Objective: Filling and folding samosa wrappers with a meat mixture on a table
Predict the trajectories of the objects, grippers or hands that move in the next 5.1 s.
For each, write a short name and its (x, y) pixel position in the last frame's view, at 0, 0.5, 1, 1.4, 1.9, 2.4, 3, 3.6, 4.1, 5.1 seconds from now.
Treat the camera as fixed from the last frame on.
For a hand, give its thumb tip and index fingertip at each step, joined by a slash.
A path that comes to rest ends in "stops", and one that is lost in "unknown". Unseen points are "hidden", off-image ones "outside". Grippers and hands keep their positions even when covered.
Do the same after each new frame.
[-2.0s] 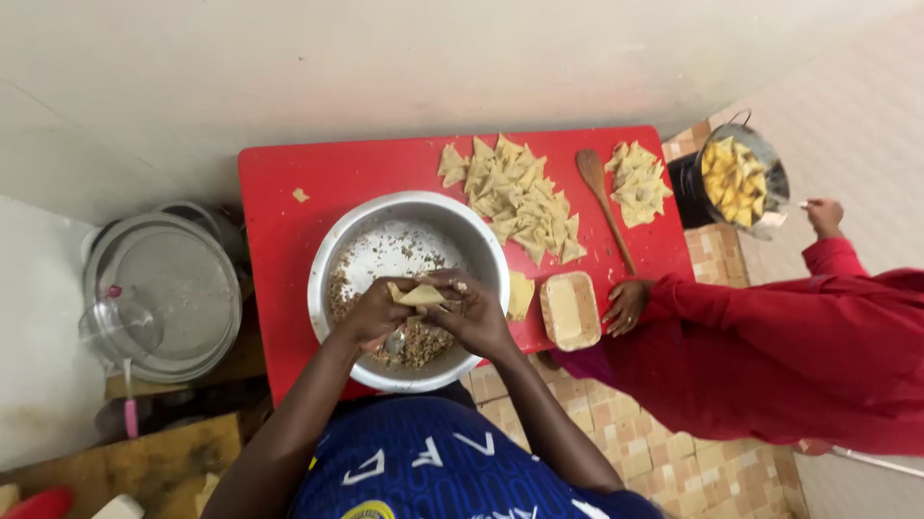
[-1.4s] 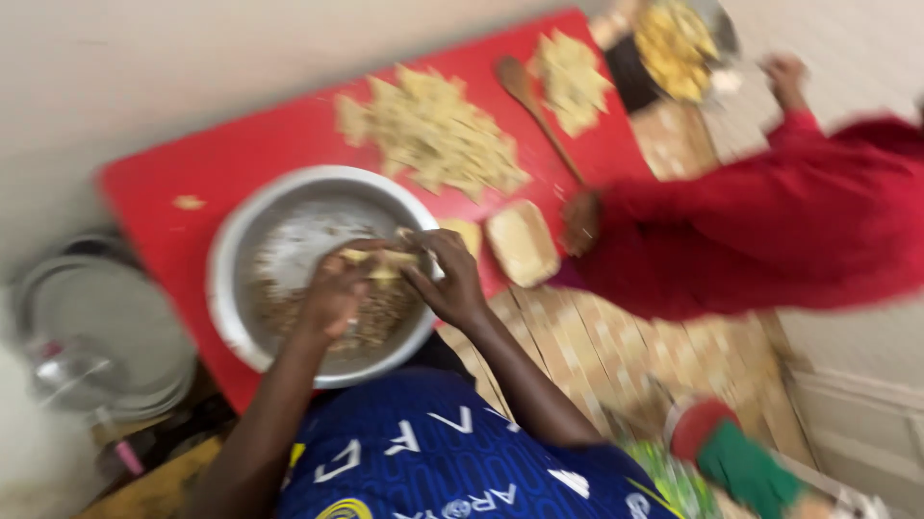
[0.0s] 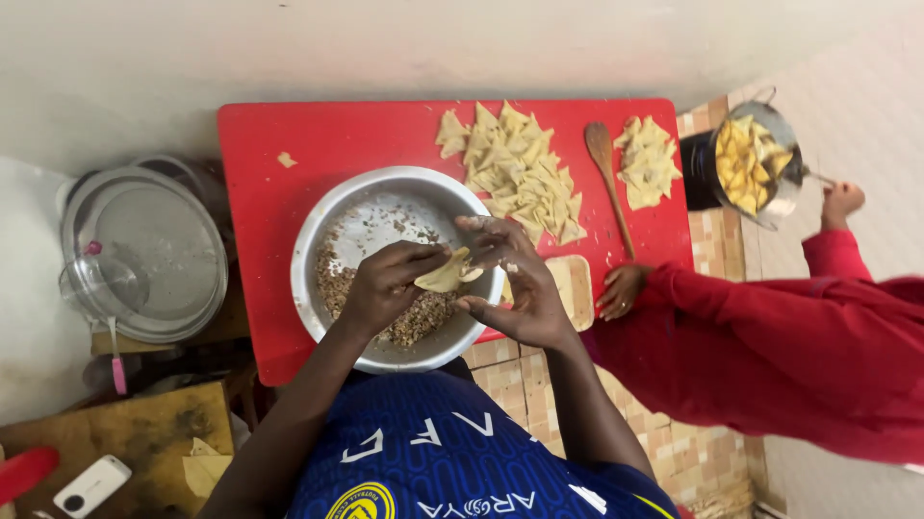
folded triangular samosa: (445, 274) (397, 234) (503, 253) (486, 146) hidden hidden hidden hidden hidden hidden
samosa pastry wrapper: hidden hidden hidden (508, 268) (507, 273) (470, 247) (407, 253) (343, 294) (296, 283) (395, 274)
metal spoon: (385, 315) (385, 315) (385, 315) hidden hidden hidden hidden (392, 292) (392, 261) (441, 279)
left hand: (438, 279)/(446, 256) (390, 233)/(390, 223) (503, 255)/(498, 250) (513, 182)/(502, 161) (484, 229)/(478, 225) (467, 271)/(469, 239) (393, 270)/(371, 246) (361, 340)/(346, 271) (329, 310)/(304, 260) (398, 302)/(393, 259)
right hand: (452, 303)/(470, 269) (412, 269)/(420, 271) (505, 274)/(531, 246) (504, 285)/(513, 258) (516, 276)/(516, 266) (512, 246)/(516, 232) (417, 268)/(428, 245) (407, 262)/(401, 262) (397, 253)/(399, 252) (446, 284)/(447, 287)

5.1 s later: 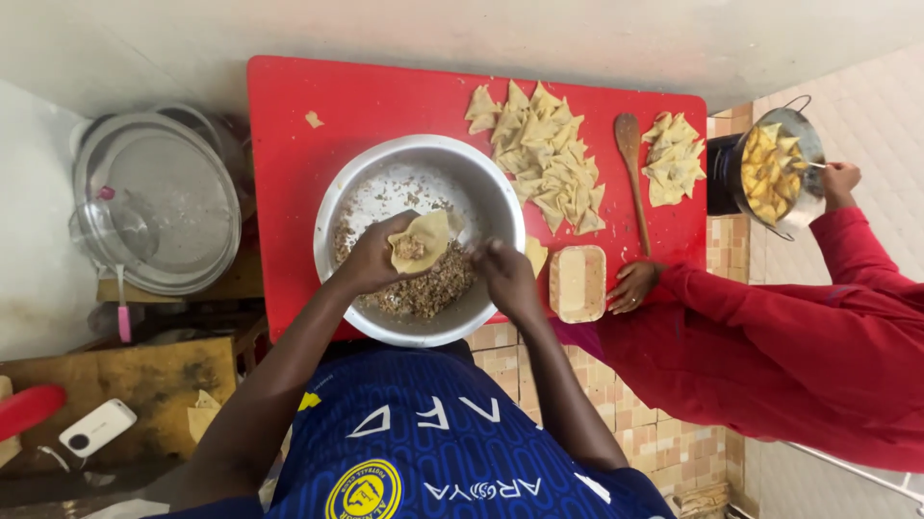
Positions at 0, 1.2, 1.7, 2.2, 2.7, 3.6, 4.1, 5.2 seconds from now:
samosa pastry wrapper: (420, 242) (431, 247) (473, 260) (474, 246) (486, 236) (513, 230) (548, 112) hidden
samosa pastry wrapper: hidden hidden hidden (541, 250) (541, 250) (541, 250) (541, 250) (498, 234)
left hand: (421, 271)/(419, 227) (447, 269)/(448, 260) (493, 253)/(505, 238) (476, 247)/(475, 233) (488, 244)/(493, 221) (518, 244)/(516, 198) (561, 141)/(564, 114) (486, 248)/(494, 212)
right hand: (472, 257)/(471, 261) (452, 261)/(459, 252) (474, 268)/(486, 242) (566, 307)/(561, 286) (600, 297)/(598, 284) (507, 255)/(545, 226) (549, 265)/(555, 264) (523, 230)/(539, 208)

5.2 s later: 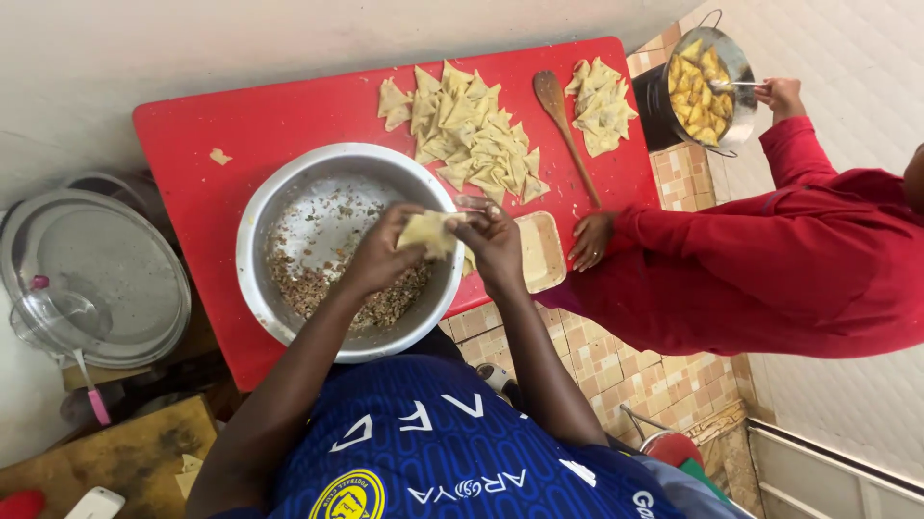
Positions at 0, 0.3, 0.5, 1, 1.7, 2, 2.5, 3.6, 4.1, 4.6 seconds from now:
samosa pastry wrapper: (427, 232) (407, 240) (386, 237) (363, 268) (325, 257) (299, 259) (299, 260) (303, 256) (341, 253) (341, 259)
metal spoon: hidden hidden hidden hidden hidden hidden hidden (374, 274) (359, 261) (356, 269)
left hand: (418, 250)/(417, 212) (401, 247)/(379, 228) (387, 243)/(368, 227) (380, 319)/(373, 243) (360, 312)/(345, 229) (327, 315)/(317, 231) (322, 314)/(310, 231) (315, 295)/(301, 234) (347, 295)/(333, 231) (344, 296)/(343, 247)
right hand: (448, 223)/(459, 197) (412, 231)/(422, 205) (391, 246)/(399, 217) (358, 232)/(360, 204) (390, 257)/(393, 261) (370, 285)/(375, 281) (385, 299)/(382, 282) (407, 278)/(411, 291) (387, 267)/(381, 261) (386, 275)/(382, 272)

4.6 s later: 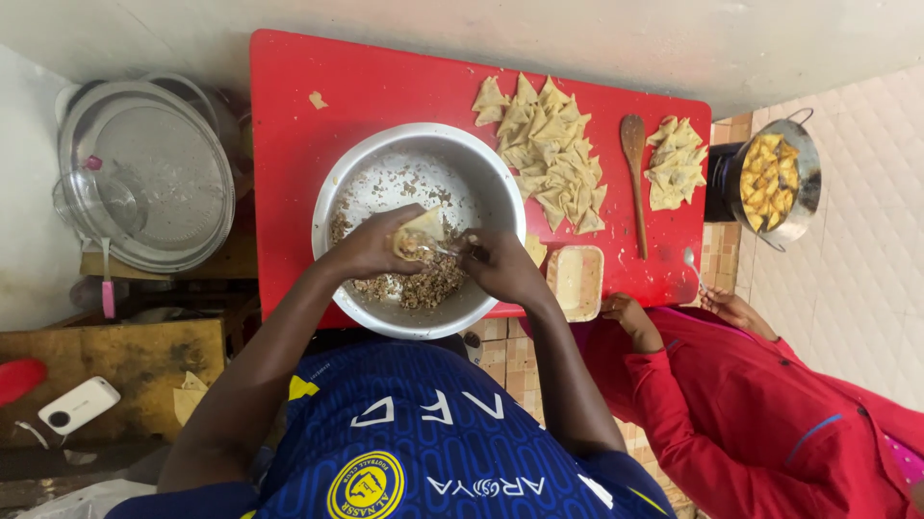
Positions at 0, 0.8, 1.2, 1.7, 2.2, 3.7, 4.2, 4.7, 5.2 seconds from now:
samosa pastry wrapper: (419, 235) (432, 243) (425, 224) (450, 235) (465, 245) (509, 265) (491, 228) (554, 159) (570, 110)
metal spoon: (439, 249) (436, 271) (435, 281) stops
left hand: (415, 271)/(427, 224) (433, 277)/(441, 253) (441, 254)/(443, 232) (453, 260)/(458, 253) (463, 246)/(477, 236) (504, 275)/(515, 240) (489, 221)/(485, 201) (568, 165)/(550, 165) (580, 118)/(578, 107)
right hand: (464, 264)/(460, 260) (436, 216)/(446, 196) (452, 266)/(447, 219) (461, 238)/(486, 197) (475, 262)/(484, 233) (567, 305)/(589, 279) (475, 266)/(530, 225) (572, 286)/(594, 266) (515, 272)/(532, 243)

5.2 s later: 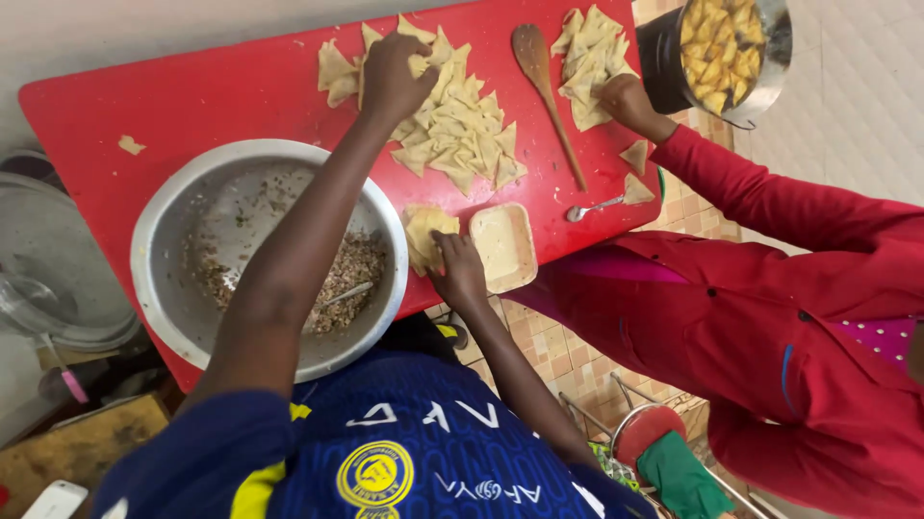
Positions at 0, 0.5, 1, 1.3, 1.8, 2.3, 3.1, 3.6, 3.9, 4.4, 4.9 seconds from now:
samosa pastry wrapper: (427, 234) (427, 234) (429, 236) (430, 235) (395, 254) (334, 264) (257, 343) (234, 334) (255, 298) (174, 301) (97, 319)
left hand: (436, 67)/(429, 54) (345, 239)/(345, 235) (351, 282)/(358, 274) (420, 305)/(431, 289) (389, 280)/(389, 237) (313, 281)/(290, 260) (284, 378)/(266, 304) (250, 349)/(275, 299) (233, 331)/(255, 257) (177, 377)/(152, 261) (116, 391)/(77, 275)
right hand: (426, 266)/(432, 230) (433, 267)/(430, 220) (433, 259)/(428, 239) (462, 212)/(459, 199) (429, 245)/(439, 215) (356, 265)/(368, 237) (193, 312)/(187, 292) (176, 318)/(183, 298) (211, 248)/(222, 224) (352, 297)/(354, 293) (270, 238)/(271, 224)

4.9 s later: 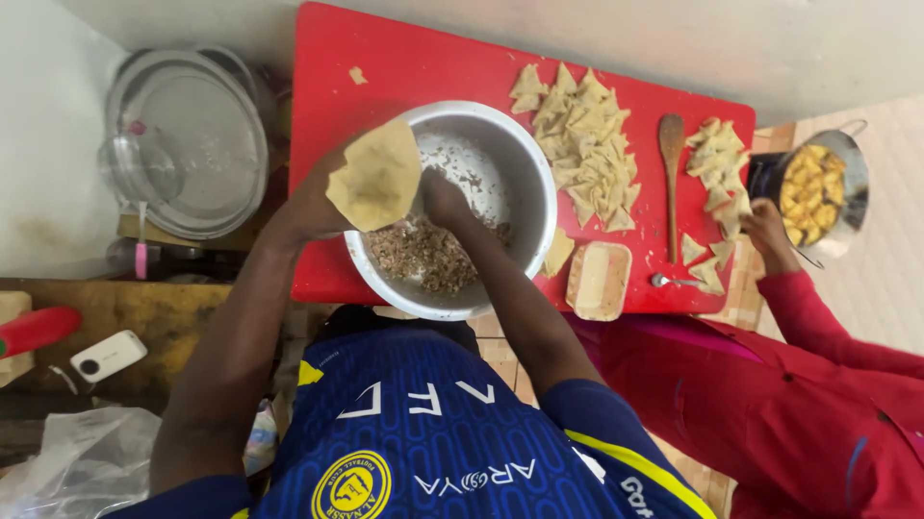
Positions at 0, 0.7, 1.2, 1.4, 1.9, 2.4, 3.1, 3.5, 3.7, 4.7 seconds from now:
samosa pastry wrapper: (375, 176) (418, 196) (428, 221) (416, 221) (433, 217) (444, 230) (461, 213) (472, 222) (476, 224) (511, 201)
metal spoon: hidden (489, 209) (492, 214) (494, 215) (496, 219) hidden hidden hidden hidden (518, 247)
left hand: (383, 233)/(389, 136) (425, 244)/(430, 163) (413, 266)/(431, 183) (408, 269)/(423, 195) (435, 262)/(449, 198) (436, 279)/(460, 213) (477, 251)/(483, 227) (487, 248)/(493, 233) (494, 263)/(521, 239) (519, 215)/(521, 190)
right hand: (424, 190)/(425, 180) (507, 237)/(508, 224) (462, 261)/(461, 259) (457, 278)/(457, 272) (515, 244)/(514, 231) (486, 240)/(488, 215) (478, 252)/(476, 205) (479, 234)/(495, 245) (492, 249)/(487, 231) (565, 296)/(576, 287)

